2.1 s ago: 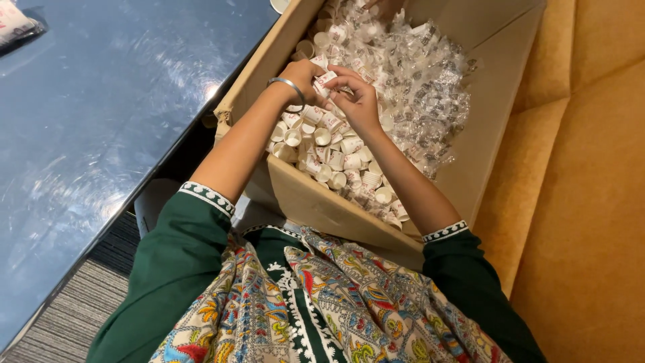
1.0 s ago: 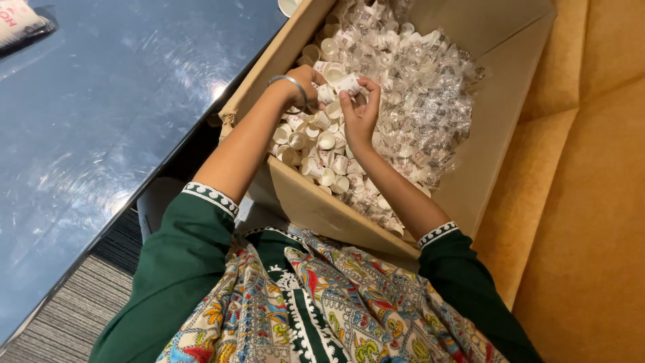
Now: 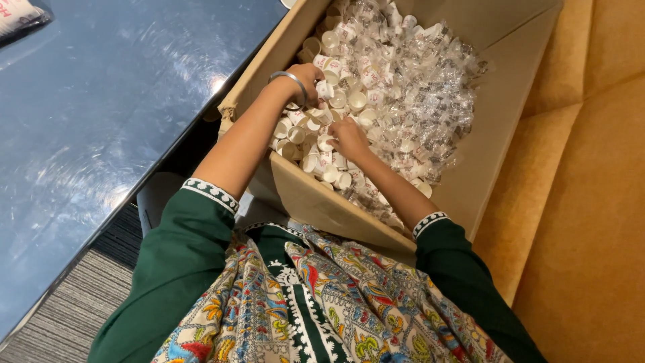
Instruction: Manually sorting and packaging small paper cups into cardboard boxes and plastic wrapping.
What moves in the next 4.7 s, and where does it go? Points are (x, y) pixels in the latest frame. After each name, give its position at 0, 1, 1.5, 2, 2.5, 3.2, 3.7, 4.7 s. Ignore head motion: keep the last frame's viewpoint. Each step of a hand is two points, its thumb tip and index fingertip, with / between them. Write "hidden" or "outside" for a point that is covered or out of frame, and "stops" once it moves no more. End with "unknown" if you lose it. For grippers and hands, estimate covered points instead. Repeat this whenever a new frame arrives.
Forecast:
stack of small paper cups: (324, 90) (323, 95) (323, 91) (326, 79) (323, 95) (328, 83) (321, 82) (315, 71)
left hand: (319, 110)/(321, 84) (319, 115)/(317, 87) (322, 110)/(316, 98) (328, 98)/(328, 78) (320, 113)/(320, 98) (327, 100)/(323, 85) (318, 101)/(315, 79) (314, 94)/(311, 72)
right hand: (330, 141)/(331, 134) (342, 95)/(346, 86) (337, 93)/(345, 93) (346, 97)/(350, 79) (339, 102)/(342, 99) (347, 88)/(345, 84) (305, 118)/(308, 102) (291, 133)/(296, 123)

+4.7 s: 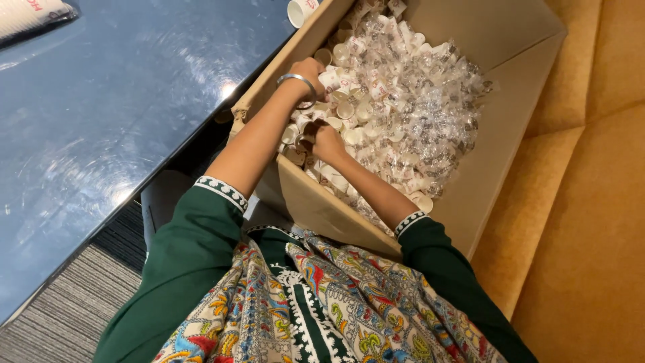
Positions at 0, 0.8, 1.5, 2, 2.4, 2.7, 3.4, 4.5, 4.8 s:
stack of small paper cups: (329, 80) (327, 84) (329, 92) (330, 80) (329, 87) (325, 90) (325, 76) (329, 63) (332, 70)
small white paper cup: hidden (322, 121) (347, 74) hidden hidden hidden hidden hidden hidden
left hand: (327, 102)/(324, 81) (323, 108)/(318, 88) (327, 110)/(319, 100) (332, 99)/(322, 76) (324, 105)/(322, 87) (321, 107)/(313, 97) (329, 89)/(318, 73) (337, 74)/(322, 65) (341, 80)/(324, 70)
right hand: (301, 139)/(307, 129) (319, 132)/(318, 126) (345, 81)/(352, 84) (355, 93)/(356, 87) (313, 125)/(315, 112) (342, 90)/(346, 95) (322, 112)/(323, 91) (332, 75)/(329, 70) (297, 106)/(300, 95)

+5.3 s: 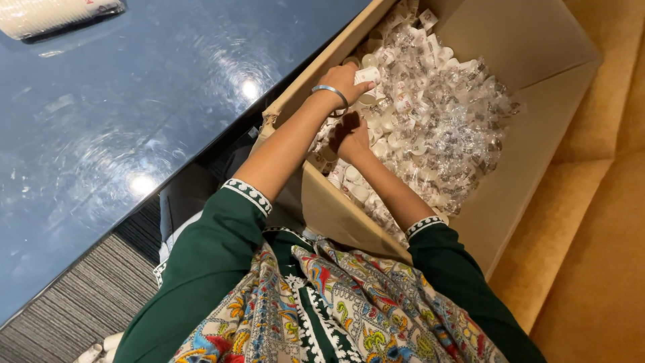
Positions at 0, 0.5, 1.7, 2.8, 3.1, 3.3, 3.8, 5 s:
stack of small paper cups: (367, 77) (363, 84) (371, 91) (359, 87) (359, 88) (361, 90) (360, 89) (362, 95)
left hand: (373, 87)/(353, 78) (369, 94)/(350, 84) (370, 110)/(371, 89) (355, 104)/(354, 83) (356, 102)/(354, 78) (357, 104)/(355, 81) (356, 105)/(352, 85) (359, 112)/(355, 88)
right hand: (331, 139)/(338, 129) (356, 122)/(355, 111) (398, 87)/(384, 74) (388, 93)/(387, 78) (339, 123)/(335, 113) (338, 132)/(330, 118) (351, 156)/(331, 140) (397, 101)/(409, 85)

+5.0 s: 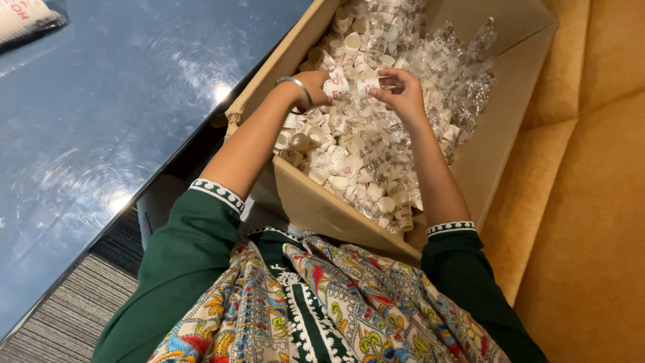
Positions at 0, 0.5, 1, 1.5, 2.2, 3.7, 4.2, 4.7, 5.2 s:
stack of small paper cups: (336, 88) (335, 95) (331, 101) (333, 106) (336, 92) (336, 99) (335, 101) stops
small white paper cup: (368, 87) (346, 93) hidden hidden hidden hidden hidden hidden hidden
left hand: (334, 106)/(328, 82) (342, 112)/(340, 89) (326, 118)/(326, 98) (319, 123)/(321, 102) (332, 105)/(326, 89) (333, 113)/(324, 102) (331, 114)/(321, 101) (329, 115)/(322, 103) (323, 117)/(320, 110)
right hand: (370, 91)/(380, 74) (352, 98)/(351, 79) (330, 131)/(338, 128) (330, 120)/(340, 79) (315, 143)/(313, 138) (336, 158)/(340, 150) (330, 156)/(335, 152) (331, 151)/(336, 147) (336, 128)/(334, 115)

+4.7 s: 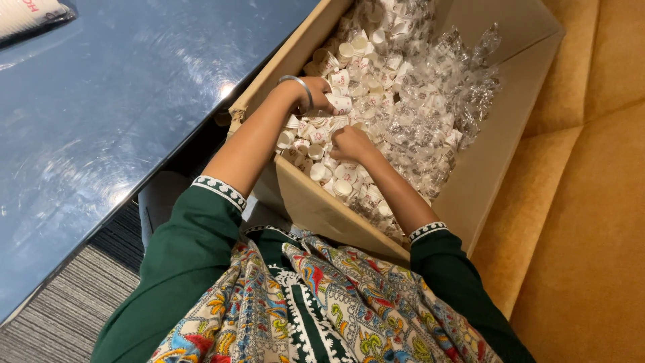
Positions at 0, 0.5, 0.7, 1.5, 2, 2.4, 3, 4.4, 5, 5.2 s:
left hand: (334, 116)/(327, 103) (328, 118)/(325, 110) (329, 117)/(326, 109) (334, 106)/(327, 83) (333, 113)/(325, 100) (333, 112)/(325, 99) (331, 113)/(325, 97) (331, 119)/(323, 102) (331, 119)/(328, 108) (336, 116)/(335, 108)
right hand: (334, 151)/(340, 148) (340, 129)/(339, 116) (343, 123)/(348, 106) (338, 122)/(331, 115) (355, 154)/(354, 149) (338, 147)/(344, 143) (327, 140)/(322, 132) (322, 141)/(319, 130) (336, 125)/(343, 102) (347, 122)/(359, 90)

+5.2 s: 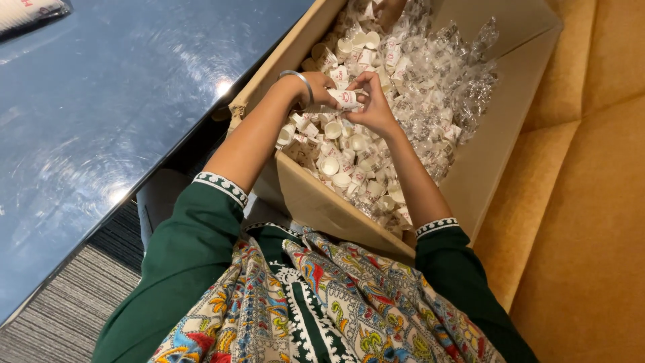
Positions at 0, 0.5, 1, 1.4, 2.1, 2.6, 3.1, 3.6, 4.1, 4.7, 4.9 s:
stack of small paper cups: (342, 99) (342, 91) (340, 95) (339, 96) (340, 103) (338, 104) (341, 90) (342, 69) (338, 89) (336, 95) (338, 79)
left hand: (334, 110)/(332, 101) (343, 103)/(336, 84) (340, 107)/(328, 87) (338, 110)/(326, 92) (338, 115)/(322, 103) (335, 115)/(321, 106) (342, 102)/(331, 86) (345, 82)/(329, 68) (340, 105)/(328, 80) (336, 108)/(328, 89) (338, 94)/(321, 80)
right hand: (345, 115)/(356, 82) (346, 105)/(342, 72) (336, 129)/(338, 123) (333, 127)/(334, 123) (335, 128)/(339, 127) (336, 116)/(343, 106) (358, 93)/(361, 97) (360, 88)/(357, 84) (332, 118)/(334, 105) (352, 91)/(358, 96) (354, 98)/(359, 94)

